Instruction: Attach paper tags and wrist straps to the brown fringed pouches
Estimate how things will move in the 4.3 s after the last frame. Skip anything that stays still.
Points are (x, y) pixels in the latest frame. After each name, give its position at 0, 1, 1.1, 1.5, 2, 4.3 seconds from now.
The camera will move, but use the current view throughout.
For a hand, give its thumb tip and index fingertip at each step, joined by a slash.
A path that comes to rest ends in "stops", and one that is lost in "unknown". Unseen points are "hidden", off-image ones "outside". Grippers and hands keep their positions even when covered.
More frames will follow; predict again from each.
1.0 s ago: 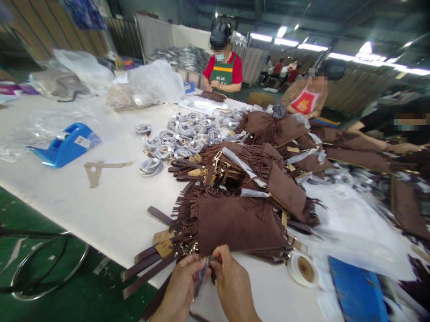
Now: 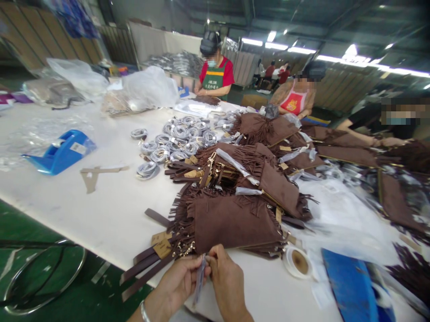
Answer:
left hand: (204, 259)/(206, 258) (203, 259)/(201, 262) (202, 257)/(200, 264) (202, 270)/(205, 260) (175, 276)/(178, 266) unknown
right hand: (212, 256)/(211, 262) (207, 264)/(201, 262) (206, 263)/(201, 263) (203, 263)/(201, 264) (207, 269)/(204, 269) (354, 236)/(348, 218)

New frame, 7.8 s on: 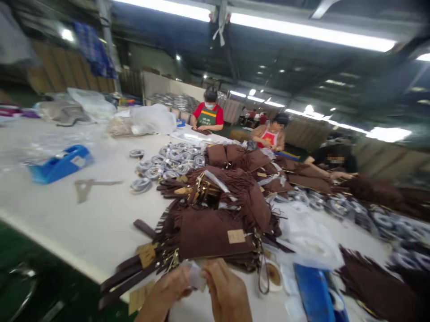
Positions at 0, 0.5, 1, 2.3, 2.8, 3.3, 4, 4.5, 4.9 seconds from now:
brown wrist strap in plastic wrap: hidden (178, 283) (178, 283) (178, 283) (178, 283) (178, 283) (178, 283) (184, 271) (185, 272)
brown leather wrist strap: hidden (167, 291) (167, 291) (167, 291) (167, 291) (167, 291) outside (136, 302) (136, 302)
translucent plastic sleeve: (195, 276) (162, 314) outside outside outside outside outside (166, 281) (172, 278)
left hand: (192, 282)/(195, 275) (161, 297)/(164, 301) outside/(153, 289) outside unknown
right hand: (208, 277)/(204, 281) (191, 311)/(187, 304) (184, 310)/outside outside (284, 290)/(275, 273) (238, 297)/(243, 302) (158, 302)/(161, 294) (190, 267)/(191, 273) (200, 249)/(200, 261)

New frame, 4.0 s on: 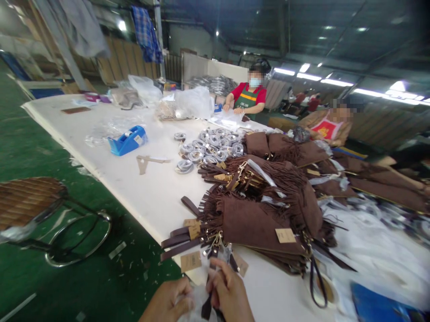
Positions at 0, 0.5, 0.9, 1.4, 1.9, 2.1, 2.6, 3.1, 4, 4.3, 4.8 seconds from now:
brown wrist strap in plastic wrap: (225, 255) (233, 252) (237, 255) (239, 258) (232, 261) stops
brown leather wrist strap: (208, 302) (220, 274) (220, 274) (220, 274) (204, 312) (217, 287) (225, 261) (224, 258) (216, 264) (213, 261) (213, 261)
translucent plastic sleeve: (198, 300) (217, 256) (223, 255) (219, 262) (209, 278) (195, 274) (185, 285) (184, 287) (175, 287) (163, 295) (173, 296)
left hand: (195, 299)/(188, 308) (215, 256)/(213, 259) (221, 253)/(217, 257) (220, 261)/(219, 267) (211, 275)/(208, 282) (195, 275)/(190, 280) (185, 292)/(176, 297) (186, 288)/(178, 294) (179, 291)/(172, 296) (166, 295)/(160, 302) (172, 302)/(164, 308)
right hand: (211, 271)/(210, 264) (237, 250)/(235, 255) (251, 238)/(248, 248) (251, 240)/(250, 250) (189, 303)/(188, 298) (200, 291)/(197, 292) (214, 259)/(210, 258) (212, 260)/(210, 259) (199, 272)/(200, 265) (190, 281)/(188, 275) (191, 275)/(192, 272)

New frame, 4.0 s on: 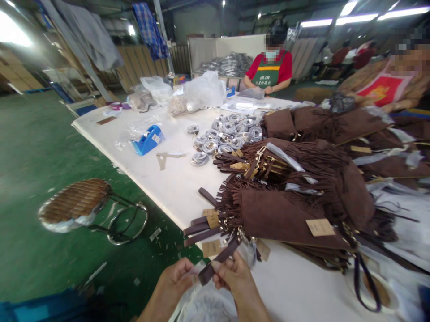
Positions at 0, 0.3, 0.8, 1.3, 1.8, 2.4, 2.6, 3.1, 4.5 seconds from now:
brown leather wrist strap: (220, 259) (215, 256) (219, 255) (218, 257) (221, 256) (234, 256) (223, 254) (227, 247) (227, 247)
translucent plastic sleeve: (196, 271) (186, 277) (194, 279) (196, 277) (199, 275) (214, 273) (199, 266) (207, 269) (207, 270)
left hand: (199, 275)/(194, 279) (188, 277)/(184, 282) (194, 284)/(188, 288) (199, 281)/(191, 285) (198, 280)/(193, 285) (213, 272)/(211, 278) (204, 266)/(197, 277) (212, 263)/(208, 271) (213, 273)/(209, 283)
right hand: (215, 260)/(218, 253) (206, 268)/(206, 262) (208, 262)/(211, 259) (208, 262)/(211, 259) (207, 266)/(209, 263) (225, 259)/(218, 261) (245, 246)/(235, 245) (233, 244)/(231, 247) (231, 258)/(228, 262)

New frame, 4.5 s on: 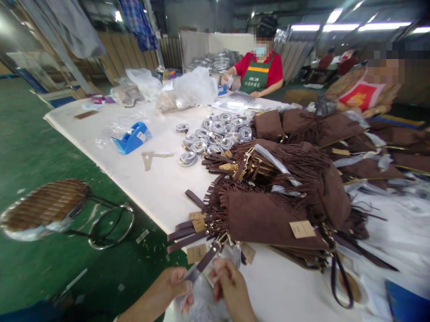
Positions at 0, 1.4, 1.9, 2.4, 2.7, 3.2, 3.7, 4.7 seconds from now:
brown leather wrist strap: (204, 262) (203, 263) (211, 261) (218, 249) (222, 250) (224, 247) (220, 253) (216, 261)
translucent plastic sleeve: (190, 278) (190, 275) (207, 265) (218, 250) (221, 251) (225, 244) (224, 245) (221, 252)
left hand: (196, 282)/(193, 292) (201, 259)/(197, 266) (214, 247)/(218, 248) (218, 237)/(222, 227) (223, 235)/(225, 225) (225, 231)/(228, 222) (221, 235)/(219, 232) (222, 246)/(219, 250)
right hand: (216, 264)/(214, 267) (225, 244)/(225, 250) (223, 244)/(220, 251) (224, 242)/(222, 251) (234, 245)/(228, 245) (230, 246)/(226, 250) (232, 246)/(230, 249) (227, 250)/(225, 251)

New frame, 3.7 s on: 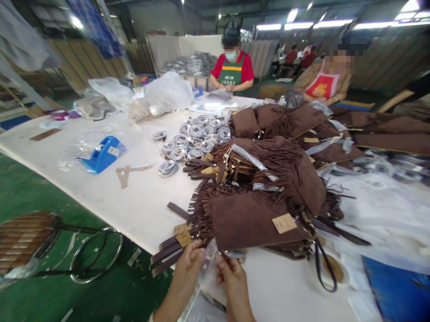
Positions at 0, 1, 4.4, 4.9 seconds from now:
brown leather wrist strap: (207, 267) (203, 277) hidden hidden
translucent plastic sleeve: (210, 257) (207, 266) hidden hidden
left hand: (204, 249)/(204, 243) (208, 259)/(205, 264) unknown
right hand: (218, 256)/(218, 259) (213, 262)/(213, 262) outside outside

